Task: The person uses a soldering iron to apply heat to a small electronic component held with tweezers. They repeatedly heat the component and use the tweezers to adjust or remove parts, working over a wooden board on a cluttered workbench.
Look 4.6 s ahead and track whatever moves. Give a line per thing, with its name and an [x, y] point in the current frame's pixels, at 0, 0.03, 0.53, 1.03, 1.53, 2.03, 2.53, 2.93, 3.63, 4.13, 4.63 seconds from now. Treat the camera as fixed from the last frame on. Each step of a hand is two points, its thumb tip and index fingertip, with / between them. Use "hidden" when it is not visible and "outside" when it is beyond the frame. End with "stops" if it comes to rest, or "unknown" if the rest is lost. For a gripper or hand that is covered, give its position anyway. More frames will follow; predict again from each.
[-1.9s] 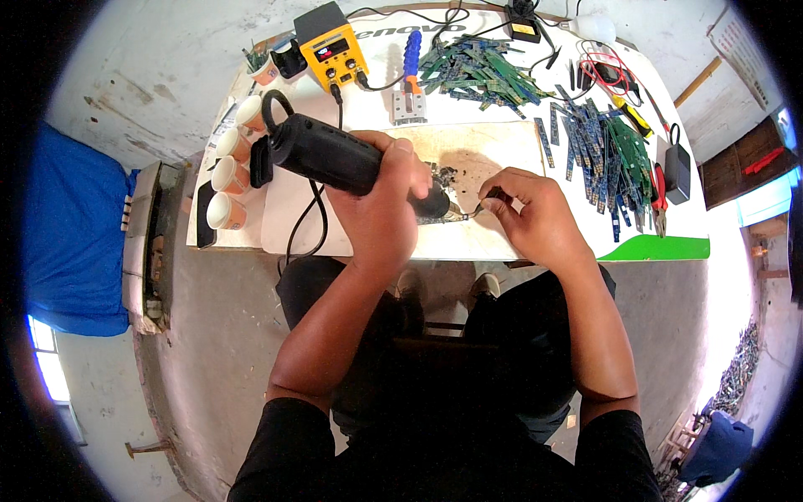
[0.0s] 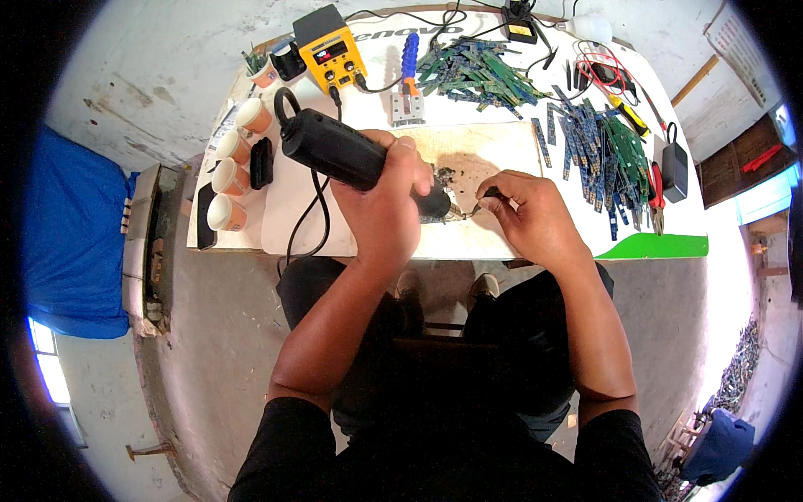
black hot air gun: [360, 162] [360, 162] [359, 162] [358, 162] [357, 163] [359, 165] [364, 162] [358, 162] [356, 162] [350, 160] [317, 163]
black tweezers: [482, 202] [482, 202] [482, 202] [484, 200] [484, 199] [484, 199] [485, 198] [484, 198] [485, 198] [485, 197] [467, 173]
left hand: [406, 143]/[399, 152] [406, 143]/[399, 153] [407, 145]/[397, 152] [403, 143]/[392, 151] [404, 141]/[392, 147] [406, 143]/[394, 153] [409, 142]/[400, 150] [405, 142]/[393, 148] [402, 141]/[391, 147] [395, 140]/[386, 145] [356, 136]/[342, 136]
right hand: [491, 205]/[489, 196] [490, 206]/[488, 196] [493, 205]/[489, 196] [492, 202]/[491, 194] [493, 201]/[491, 193] [491, 200]/[491, 193] [492, 200]/[490, 193] [492, 199]/[491, 193] [491, 200]/[490, 192] [490, 199]/[490, 190] [472, 179]/[473, 169]

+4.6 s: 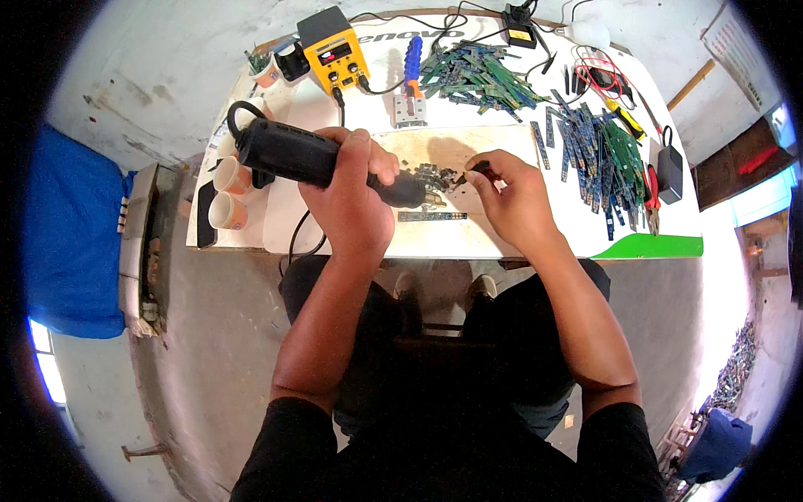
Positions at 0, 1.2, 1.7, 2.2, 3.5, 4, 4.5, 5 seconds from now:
black hot air gun: [326, 161] [268, 164] [266, 163] [261, 163] [274, 163] stops
black tweezers: [469, 174] [438, 210] [439, 216] [517, 144] [489, 227] [474, 213] [459, 198] [468, 203]
left hand: [365, 136]/[350, 135] [291, 131]/[287, 141] [291, 131]/[286, 139] [284, 131]/[276, 139] [297, 135]/[292, 143] stops
right hand: [474, 180]/[475, 170] [436, 214]/[432, 206] [436, 218]/[430, 213] [522, 145]/[521, 140] [490, 230]/[493, 223] [475, 215]/[476, 208] [461, 202]/[462, 196] [473, 204]/[469, 198]

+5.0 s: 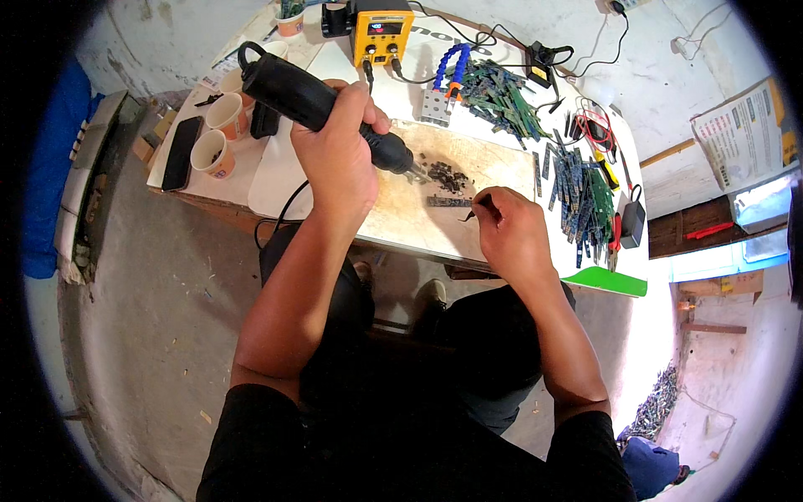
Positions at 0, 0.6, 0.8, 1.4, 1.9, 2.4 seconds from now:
black tweezers: [481, 208] [468, 196] [469, 213] [456, 224] [460, 228] [550, 106]
right hand: [485, 210]/[482, 204] [467, 202]/[468, 193] [471, 216]/[476, 210] [469, 230]/[468, 234] [474, 235]/[481, 234] [538, 115]/[540, 118]

